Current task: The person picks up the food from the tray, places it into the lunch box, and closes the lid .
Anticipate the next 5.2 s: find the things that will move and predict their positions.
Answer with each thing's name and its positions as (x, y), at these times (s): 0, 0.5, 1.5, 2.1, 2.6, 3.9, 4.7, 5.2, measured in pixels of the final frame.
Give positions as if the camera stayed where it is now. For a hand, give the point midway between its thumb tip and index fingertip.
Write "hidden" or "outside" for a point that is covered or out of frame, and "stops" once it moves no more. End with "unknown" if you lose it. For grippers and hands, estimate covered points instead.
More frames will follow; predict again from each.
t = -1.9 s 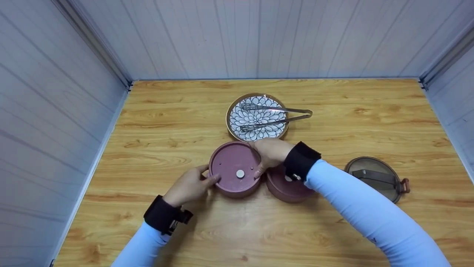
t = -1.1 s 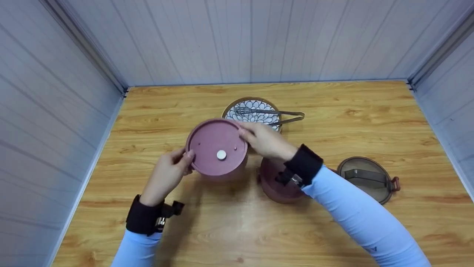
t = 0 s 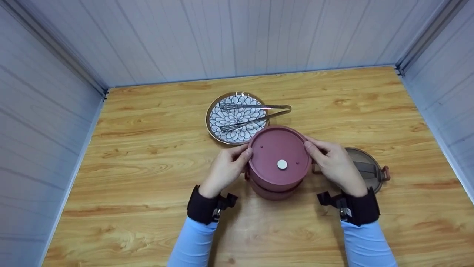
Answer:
left hand: (250, 146) (249, 148) (244, 156) (241, 166) (239, 172) (247, 159) stops
right hand: (302, 139) (300, 145) (305, 159) (312, 162) (307, 167) (305, 161) stops

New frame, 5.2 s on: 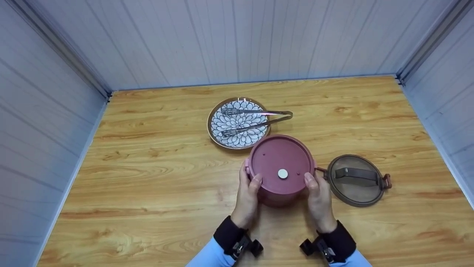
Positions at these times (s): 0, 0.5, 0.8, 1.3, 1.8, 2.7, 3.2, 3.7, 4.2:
dark translucent lid with handle: (355, 179) (355, 179) (355, 179) (355, 179) (356, 181) (289, 155) (281, 161) (277, 164) (276, 164)
left hand: (251, 164) (252, 164) (253, 163) (256, 161) (263, 170) (264, 171) (266, 173) stops
right hand: (307, 168) (310, 169) (307, 167) (338, 153) (347, 172) (281, 146) (272, 148) (266, 152) (264, 152)

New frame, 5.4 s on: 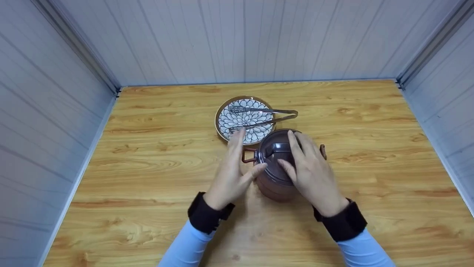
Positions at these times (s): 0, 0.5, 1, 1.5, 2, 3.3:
left hand: (251, 144) (261, 146) (262, 147) stops
right hand: (281, 145) (284, 145) (285, 145) (304, 148) (313, 153) (307, 153)

